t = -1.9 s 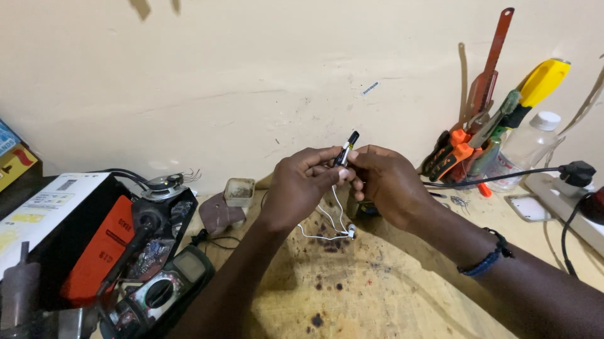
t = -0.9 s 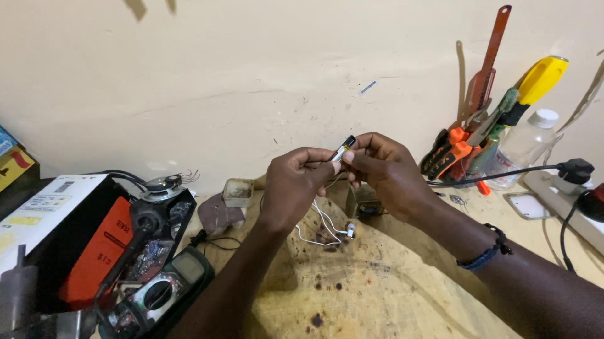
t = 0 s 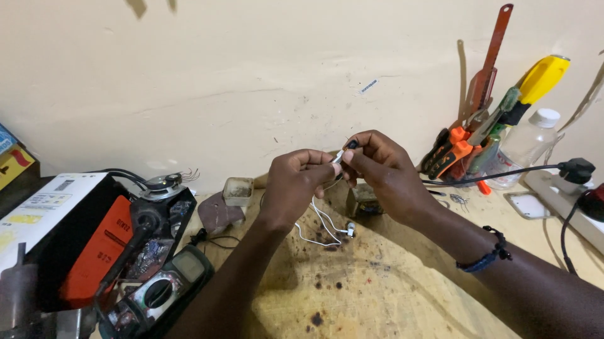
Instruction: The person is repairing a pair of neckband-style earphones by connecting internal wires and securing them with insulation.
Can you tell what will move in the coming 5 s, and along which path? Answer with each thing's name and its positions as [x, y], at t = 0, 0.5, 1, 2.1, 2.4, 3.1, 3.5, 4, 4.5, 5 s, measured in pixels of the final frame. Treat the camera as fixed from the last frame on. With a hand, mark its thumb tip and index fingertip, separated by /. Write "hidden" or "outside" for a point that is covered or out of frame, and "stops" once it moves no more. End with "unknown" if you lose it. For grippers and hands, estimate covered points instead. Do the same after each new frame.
neckband earphones with white earbuds: [330, 177] [330, 177] [327, 179] [316, 186] [316, 185] [319, 181] [323, 181] stops
left hand: [336, 167]/[336, 164] [336, 166]/[337, 162] [332, 164]/[336, 161] [328, 164]/[335, 162] [329, 162]/[337, 159] [326, 157]/[333, 151] [329, 156]/[337, 153] [331, 156]/[339, 155] [331, 159]/[335, 153] [336, 159]/[340, 156]
right hand: [350, 154]/[344, 152] [349, 154]/[345, 148] [348, 155]/[344, 147] [350, 158]/[340, 152] [347, 160]/[341, 145] [341, 163]/[352, 143] [347, 156]/[355, 144] [346, 160]/[350, 149] [346, 160]/[349, 149] [343, 162]/[339, 152]

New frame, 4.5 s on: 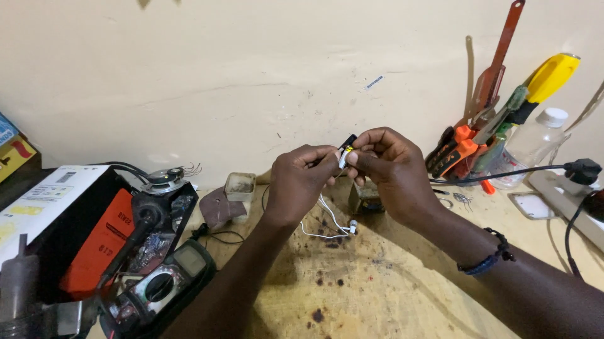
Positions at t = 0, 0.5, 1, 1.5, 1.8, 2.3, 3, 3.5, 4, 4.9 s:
neckband earphones with white earbuds: [330, 179] [331, 180] [329, 179] [331, 179] [330, 180] [329, 181] [319, 182] [317, 186] [312, 189] [308, 191]
left hand: [336, 155]/[340, 149] [342, 155]/[345, 152] [338, 148]/[341, 149] [343, 153]/[345, 149] [338, 150]/[345, 149] [338, 151]/[345, 150] [334, 153]/[341, 146] [337, 162]/[342, 154] [331, 171]/[341, 160] [332, 173]/[338, 156]
right hand: [351, 156]/[354, 145] [348, 159]/[345, 148] [349, 157]/[344, 149] [352, 157]/[359, 139] [353, 155]/[361, 141] [352, 155]/[346, 143] [343, 165]/[343, 147] [355, 159]/[342, 150] [344, 168]/[339, 166] [344, 167]/[338, 155]

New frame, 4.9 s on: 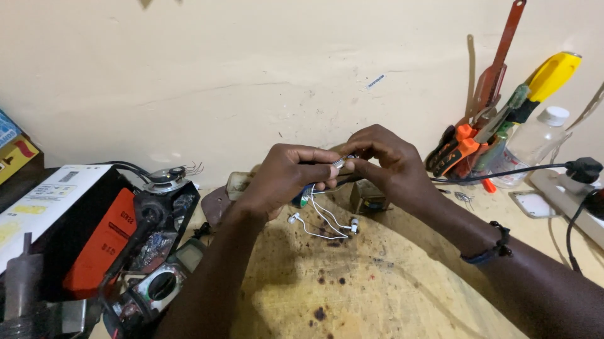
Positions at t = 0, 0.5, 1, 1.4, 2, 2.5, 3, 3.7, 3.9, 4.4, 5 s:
neckband earphones with white earbuds: [310, 190] [320, 190] [327, 187] [319, 187] [331, 176] [328, 179] [321, 183] [306, 186] [300, 186] [307, 181] [303, 187]
left hand: [333, 172]/[339, 155] [334, 170]/[341, 151] [344, 162]/[347, 144] [336, 170]/[343, 154] [333, 171]/[342, 152] [335, 171]/[342, 151] [333, 156]/[340, 165] [327, 153]/[323, 159] [319, 149]/[319, 158] [317, 148]/[320, 152] [323, 155]/[331, 165]
right hand: [346, 166]/[339, 154] [346, 161]/[344, 148] [353, 155]/[351, 144] [346, 162]/[344, 152] [347, 164]/[343, 157] [348, 160]/[345, 154] [348, 158]/[343, 153] [383, 133]/[376, 127] [401, 157]/[394, 157] [397, 172]/[396, 172] [364, 130]/[358, 139]

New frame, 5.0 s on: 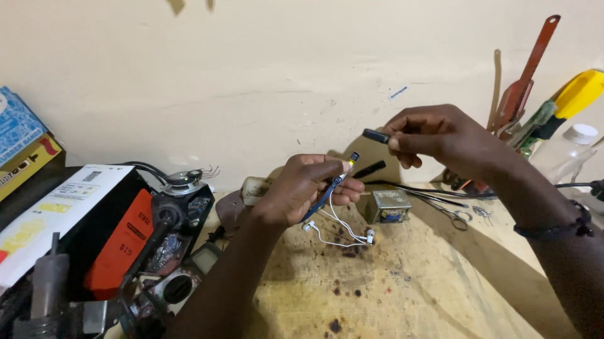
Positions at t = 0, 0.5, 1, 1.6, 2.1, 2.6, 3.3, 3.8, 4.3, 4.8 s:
small black plastic casing cover: [377, 137] [364, 152] [357, 164] [347, 169] [344, 169] [342, 168] stops
left hand: [348, 165]/[354, 175] [350, 167]/[354, 175] [345, 168]/[353, 173] [342, 165]/[355, 171] [340, 164]/[349, 171] [338, 163]/[349, 170] [338, 162]/[349, 165] [339, 167]/[351, 166] [335, 164]/[344, 163] [335, 158]/[341, 163]
right hand: [391, 142]/[383, 150] [378, 158]/[363, 151] [368, 167]/[351, 159] [357, 166]/[342, 158] [362, 161]/[339, 154] [359, 157]/[337, 149] [347, 161]/[334, 152] [347, 161]/[334, 149] [346, 157]/[336, 147] [353, 155]/[341, 150]

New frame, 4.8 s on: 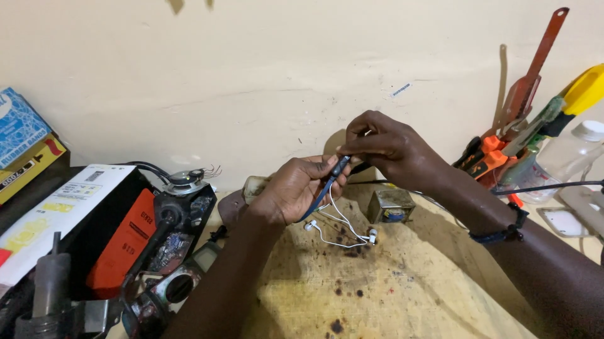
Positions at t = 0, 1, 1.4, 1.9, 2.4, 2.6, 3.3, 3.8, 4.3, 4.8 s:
neckband earphones with white earbuds: [325, 191] [322, 192] [331, 193] [336, 177] [337, 179] [340, 177] [343, 178] [346, 182] [308, 187] [315, 231]
small black plastic casing cover: [341, 165] [351, 157] [355, 154] [356, 155] [358, 157] [361, 154] [364, 155] [357, 152] [351, 149] [343, 140]
small round metal speaker with green centre: hidden [319, 203] hidden hidden hidden hidden hidden hidden [352, 266] [309, 224]
left hand: [337, 158]/[343, 162] [343, 164]/[346, 164] [362, 169]/[355, 157] [358, 165]/[352, 156] [359, 165]/[353, 162] [361, 165]/[349, 159] [360, 170]/[348, 171] [361, 169]/[352, 179] [337, 150]/[342, 171] [337, 149]/[330, 137]
right hand: [354, 154]/[342, 149] [353, 158]/[339, 151] [359, 165]/[352, 154] [360, 160]/[355, 148] [359, 160]/[356, 149] [366, 154]/[363, 145] [363, 162]/[354, 153] [358, 156]/[353, 151] [351, 155]/[347, 140] [351, 140]/[349, 129]

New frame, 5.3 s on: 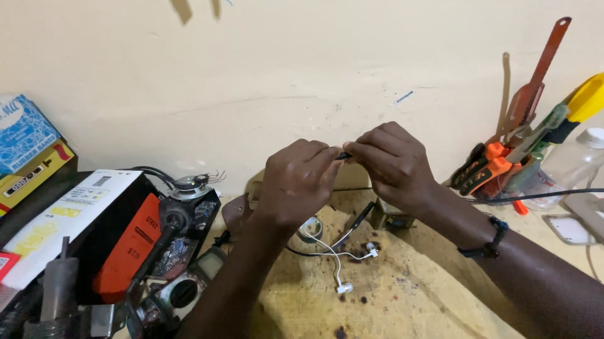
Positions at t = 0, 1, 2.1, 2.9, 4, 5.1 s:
neckband earphones with white earbuds: [321, 240] [317, 219] [325, 215] [335, 207] [326, 204] [325, 199]
small black plastic casing cover: [343, 155] [345, 151] [357, 149] [353, 148] [350, 150] [348, 139]
left hand: [341, 159]/[342, 151] [339, 158]/[337, 156] [344, 159]/[344, 148] [347, 156]/[343, 146] [352, 161]/[340, 150] [312, 142]/[325, 150]
right hand: [349, 153]/[347, 148] [358, 149]/[349, 143] [354, 160]/[354, 140] [352, 157]/[352, 139] [359, 146]/[350, 143] [364, 129]/[350, 132]

